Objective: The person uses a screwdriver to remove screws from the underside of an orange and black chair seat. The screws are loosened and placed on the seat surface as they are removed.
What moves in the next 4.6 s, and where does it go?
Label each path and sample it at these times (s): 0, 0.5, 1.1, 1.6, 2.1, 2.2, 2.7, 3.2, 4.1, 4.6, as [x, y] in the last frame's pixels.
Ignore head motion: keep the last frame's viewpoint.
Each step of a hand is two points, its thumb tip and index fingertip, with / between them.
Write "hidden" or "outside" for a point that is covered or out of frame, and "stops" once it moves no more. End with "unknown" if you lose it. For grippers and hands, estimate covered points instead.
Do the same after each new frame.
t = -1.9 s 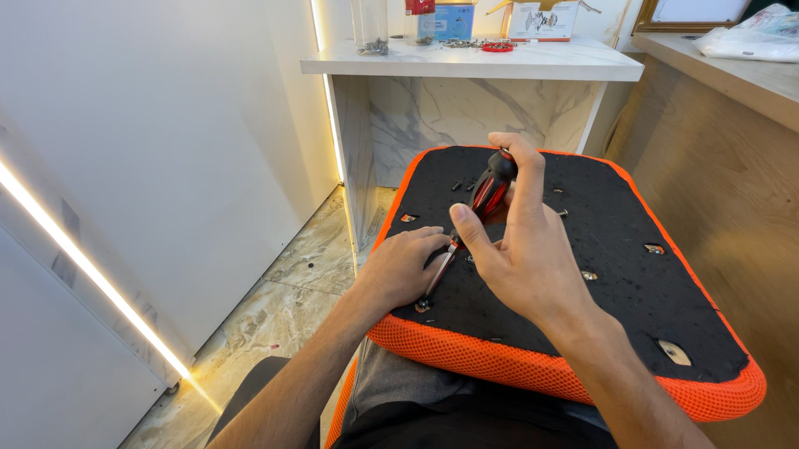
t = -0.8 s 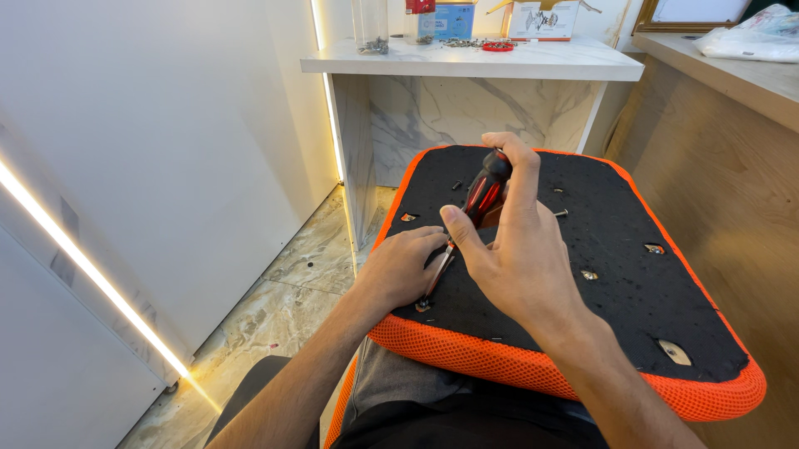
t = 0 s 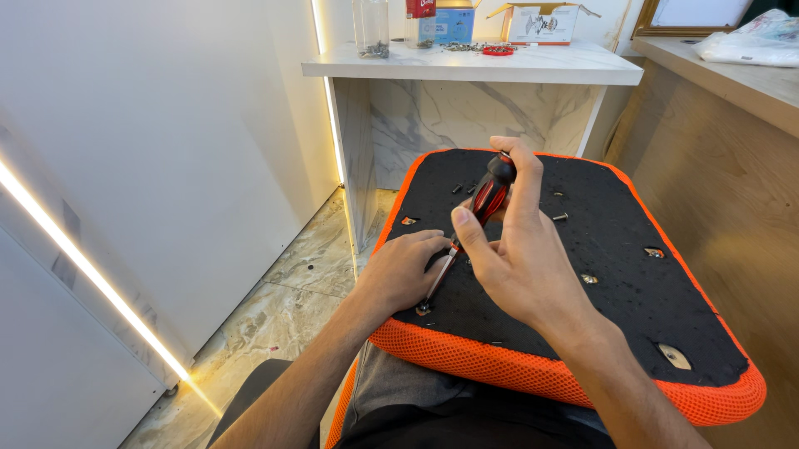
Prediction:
left hand: [450, 258]/[448, 249] [447, 257]/[444, 250] [443, 260]/[441, 249] [445, 256]/[447, 245] [446, 255]/[448, 245] [446, 256]/[446, 247] [447, 255]/[447, 244] [432, 289]/[439, 266] [416, 313]/[423, 301] [421, 311]/[424, 301]
right hand: [461, 211]/[502, 144] [454, 213]/[481, 139] [454, 206]/[478, 138] [456, 212]/[477, 136] [451, 220]/[491, 148] [461, 217]/[495, 151] [454, 219]/[484, 142] [454, 225]/[489, 150] [452, 212]/[479, 126] [454, 216]/[488, 139]

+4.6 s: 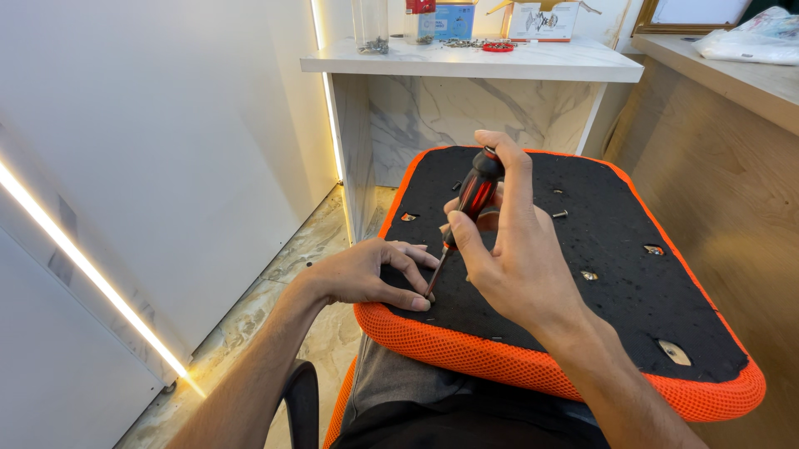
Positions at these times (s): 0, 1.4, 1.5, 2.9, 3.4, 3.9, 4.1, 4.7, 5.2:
left hand: [421, 312]/[423, 302] [420, 313]/[424, 302] [419, 313]/[425, 301] [422, 313]/[422, 302] [421, 313]/[422, 303] [421, 314]/[421, 302] [422, 313]/[422, 302] [422, 315]/[424, 301] [417, 293]/[439, 275]
right hand: [454, 216]/[489, 138] [454, 218]/[494, 133] [451, 226]/[494, 149] [449, 220]/[480, 135] [448, 231]/[487, 150] [458, 219]/[496, 148] [460, 223]/[496, 148] [464, 216]/[501, 139] [451, 224]/[482, 142]

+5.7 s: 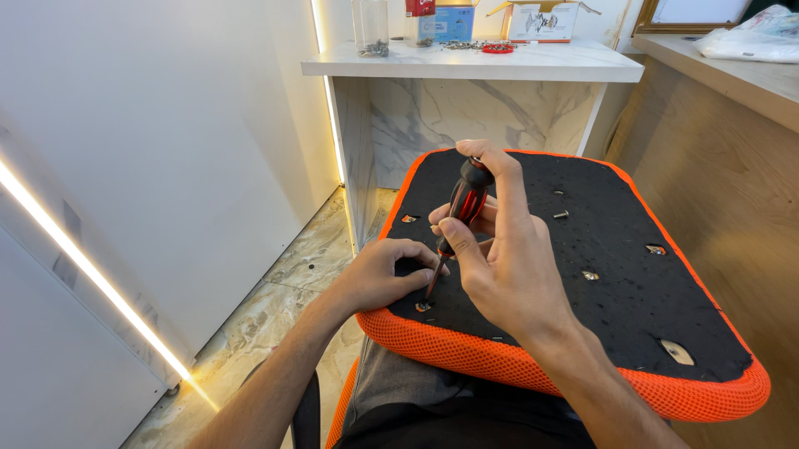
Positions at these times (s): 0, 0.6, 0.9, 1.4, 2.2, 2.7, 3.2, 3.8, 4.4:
red and black screwdriver: [459, 215] [466, 218] [452, 241] [536, 249] [652, 286] [690, 301] [687, 323] [659, 281] [637, 288]
orange and black chair seat: [553, 257] [553, 257] [553, 257] [553, 257] [547, 261] [548, 263] [527, 280] [524, 273] [524, 273]
dark metal screw: [427, 301] [424, 305] [416, 309] [495, 331] [541, 268] stops
left hand: [431, 278]/[439, 270] [437, 279]/[440, 249] [432, 282]/[428, 274] [445, 283]/[448, 258] [459, 262]/[433, 231] [454, 248]/[412, 215] [428, 266]/[385, 238] [601, 368]/[583, 319] [607, 353]/[597, 344]
right hand: [444, 218]/[469, 145] [447, 221]/[478, 150] [430, 250]/[458, 183] [554, 200]/[559, 203] [627, 260]/[667, 245] [658, 273]/[696, 262] [652, 294]/[688, 281] [664, 233]/[641, 239] [622, 246]/[622, 246]

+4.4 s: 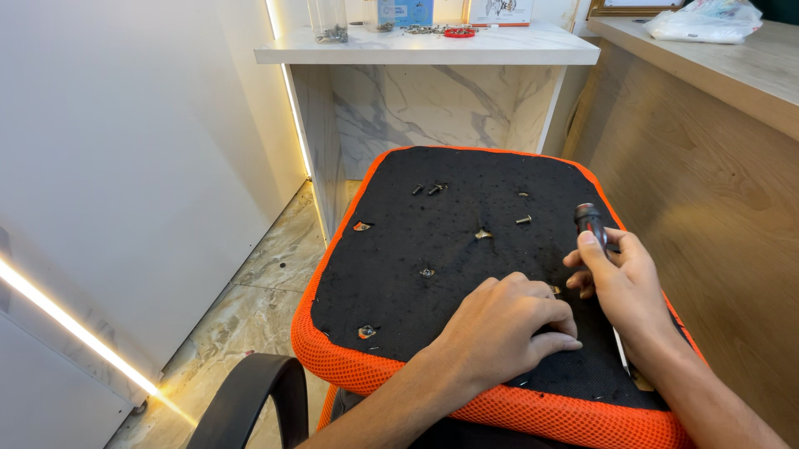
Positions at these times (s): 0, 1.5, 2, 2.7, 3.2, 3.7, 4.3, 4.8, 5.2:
red and black screwdriver: [602, 277] [636, 265] [635, 252] [632, 253] [576, 195] [619, 209] [628, 211] [616, 214] [574, 192]
dark metal screw: [540, 287] [540, 287] [540, 287] [540, 287] [540, 287] [528, 271] [523, 271] [526, 274] [530, 274]
left hand: [572, 351]/[562, 341] outside/[561, 328] outside/[567, 335] [549, 325]/[518, 270] [545, 328]/[532, 273] [545, 332]/[531, 279] [542, 326]/[537, 282] stops
right hand: [586, 235]/[587, 235] [672, 218]/[622, 218] [681, 211]/[635, 192] [667, 212]/[612, 207] [598, 164]/[587, 157] [640, 185]/[636, 172] [643, 193]/[644, 174] [667, 199]/[608, 181] [574, 179]/[572, 176]

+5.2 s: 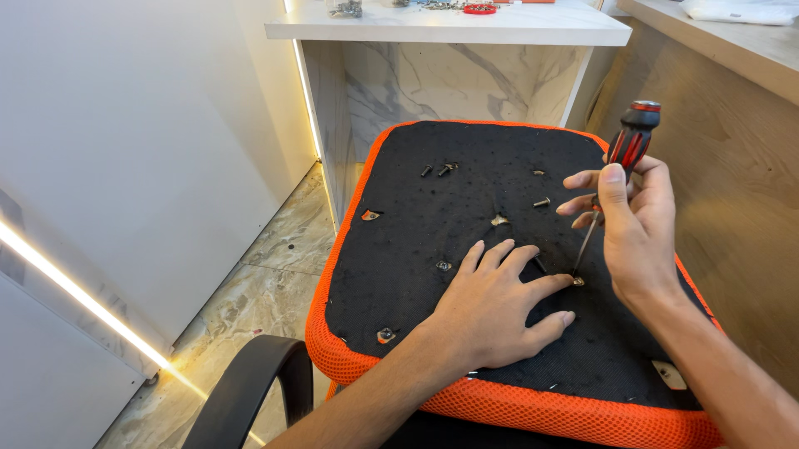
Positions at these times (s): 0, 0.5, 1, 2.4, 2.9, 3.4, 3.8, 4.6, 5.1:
red and black screwdriver: [612, 181] [633, 189] [634, 191] [629, 185] [621, 185] [613, 186] [608, 184] [622, 183] [626, 186]
dark metal screw: [539, 264] [539, 264] hidden hidden [472, 233] [465, 234] stops
left hand: [567, 322]/[567, 282] [563, 316]/[557, 275] [553, 303]/[524, 260] [563, 308]/[535, 257] [558, 288]/[519, 243] [587, 335]/[560, 275] [586, 338]/[566, 279] [583, 334]/[567, 279] [580, 334]/[564, 281]
right hand: [614, 167]/[609, 164] [640, 165]/[615, 171] [639, 164]/[612, 173] [675, 157]/[606, 161] [640, 175]/[607, 173] [609, 182]/[601, 184] [611, 182]/[596, 181] [633, 169]/[610, 170] [633, 172]/[614, 171]

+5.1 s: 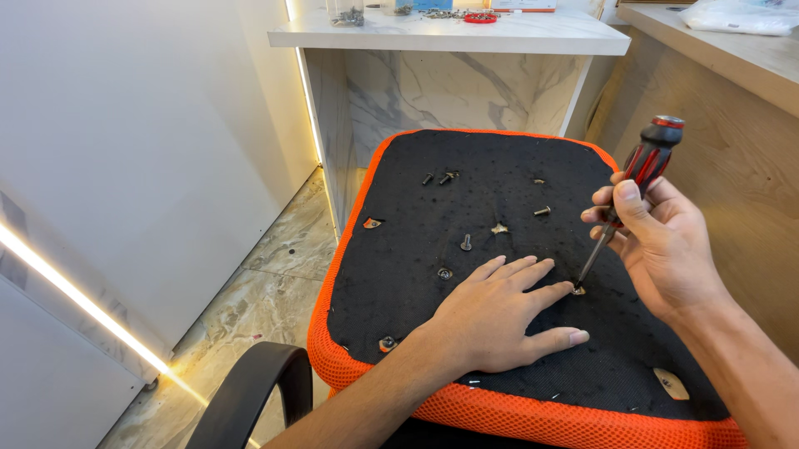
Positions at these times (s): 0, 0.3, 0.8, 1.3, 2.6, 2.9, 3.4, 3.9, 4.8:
red and black screwdriver: [625, 196] [610, 194] [619, 194] [628, 198] [632, 199] [622, 195] [625, 194] [650, 203] [633, 202]
right hand: [632, 183]/[614, 181] [628, 181]/[586, 186] [635, 178]/[608, 178] [620, 182]/[614, 180] [630, 179]/[615, 179] [640, 179]/[608, 177] [633, 178]/[614, 177] [641, 180]/[617, 185] [641, 180]/[607, 176]

